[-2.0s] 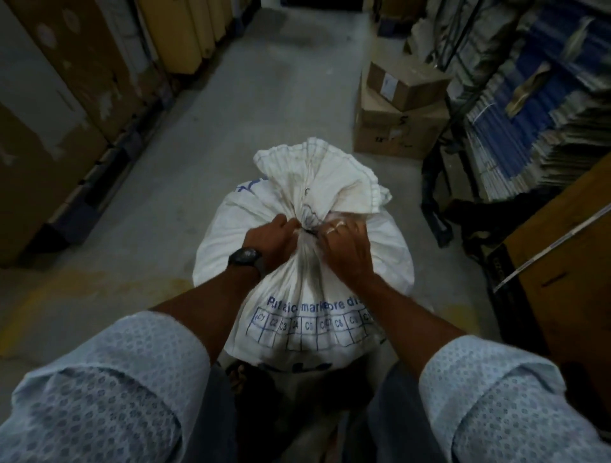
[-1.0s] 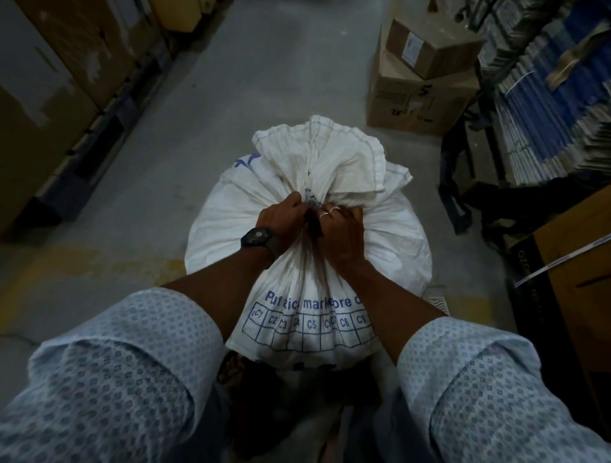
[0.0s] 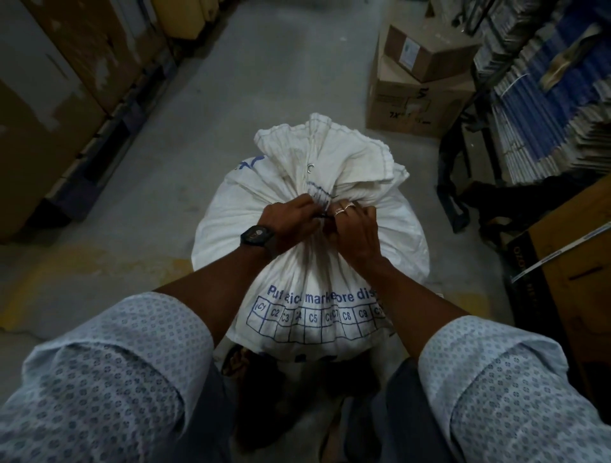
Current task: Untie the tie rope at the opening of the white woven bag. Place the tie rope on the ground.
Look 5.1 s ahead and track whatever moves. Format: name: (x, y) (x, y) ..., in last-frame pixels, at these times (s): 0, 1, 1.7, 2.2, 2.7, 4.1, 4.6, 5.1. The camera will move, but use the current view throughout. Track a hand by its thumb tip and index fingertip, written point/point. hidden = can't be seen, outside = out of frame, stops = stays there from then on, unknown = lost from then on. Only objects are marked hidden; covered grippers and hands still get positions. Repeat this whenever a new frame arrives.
white woven bag: (310, 239) (311, 237) (311, 237) (311, 237) (311, 237) (311, 237) (310, 242) (324, 259)
black tie rope: (322, 215) (341, 220) (495, 280) (498, 319) (456, 327) hidden hidden hidden
left hand: (319, 223)/(320, 209) (339, 224)/(341, 241) (446, 241)/(447, 239) (473, 279)/(477, 283) (448, 296)/(445, 297) (439, 107)/(412, 124) (298, 114)/(284, 106) (316, 151)/(297, 130)
right hand: (330, 223)/(334, 211) (355, 229)/(360, 235) (590, 325)/(560, 337) (522, 372)/(529, 387) (464, 365)/(469, 374) (425, 190)/(421, 211) (331, 158)/(348, 150) (285, 241)/(302, 243)

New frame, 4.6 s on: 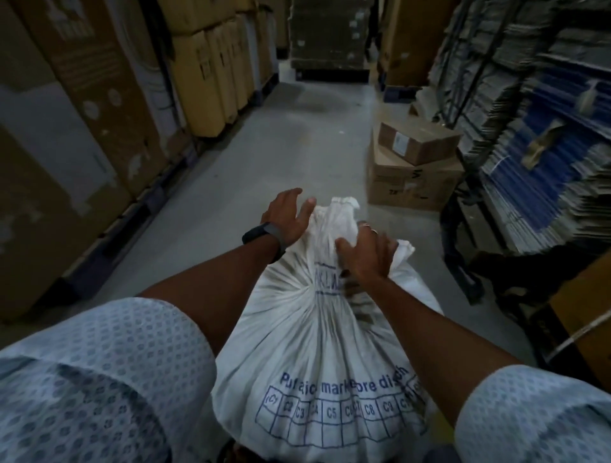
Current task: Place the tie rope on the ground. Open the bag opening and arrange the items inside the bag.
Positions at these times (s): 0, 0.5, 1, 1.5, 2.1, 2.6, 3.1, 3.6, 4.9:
white woven bag: (325, 320) (339, 339) (330, 333) (328, 325) (327, 333) (332, 339) (324, 342) stops
left hand: (311, 199)/(298, 192) (329, 231)/(310, 213) (341, 283)/(302, 265) (313, 267)/(300, 262) (290, 262)/(273, 257) unknown
right hand: (343, 237)/(358, 229) (301, 321)/(318, 323) (351, 274)/(371, 280) (338, 301)/(358, 294) (293, 303)/(313, 302) (313, 361)/(302, 348) (302, 347)/(327, 338) (322, 386)/(337, 366) (255, 303)/(277, 331)

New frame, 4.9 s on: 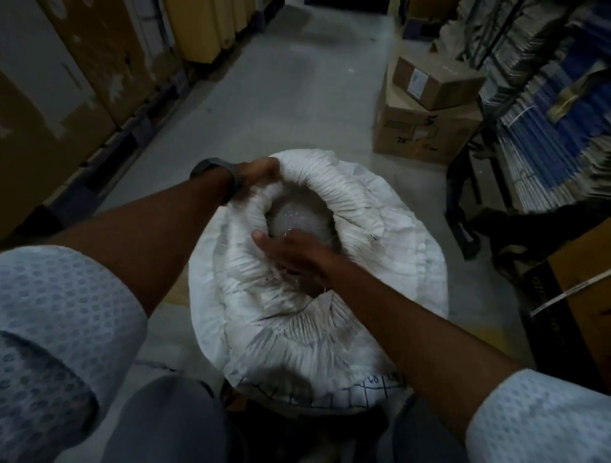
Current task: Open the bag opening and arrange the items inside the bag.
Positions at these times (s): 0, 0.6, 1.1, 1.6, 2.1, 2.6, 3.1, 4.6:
white woven bag: (318, 282) (323, 270) (320, 279) (323, 285) (321, 290) (324, 287) (330, 287) (330, 302)
left hand: (283, 168)/(272, 183) (321, 131)/(295, 135) (320, 127)/(313, 130) (299, 211)/(294, 174) (260, 165)/(254, 158) (319, 222)/(326, 169) (361, 190)/(356, 181) (388, 319)/(350, 308)
right hand: (245, 231)/(269, 265) (237, 278)/(245, 273) (302, 217)/(306, 215) (348, 211)/(357, 187) (390, 221)/(403, 215) (375, 213)/(395, 174) (388, 256)/(412, 249) (393, 248)/(387, 231)

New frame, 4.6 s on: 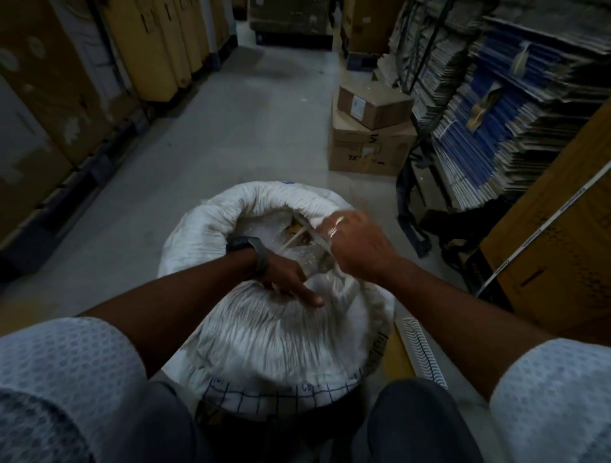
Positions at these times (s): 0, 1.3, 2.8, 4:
white woven bag: (277, 296) (274, 295) (279, 278) (276, 290)
left hand: (325, 302)/(297, 300) (262, 220)/(259, 203) (257, 216)/(234, 198) (279, 297)/(245, 240)
right hand: (325, 243)/(322, 230) (314, 226)/(327, 205) (306, 214)/(334, 197) (303, 310)/(322, 253)

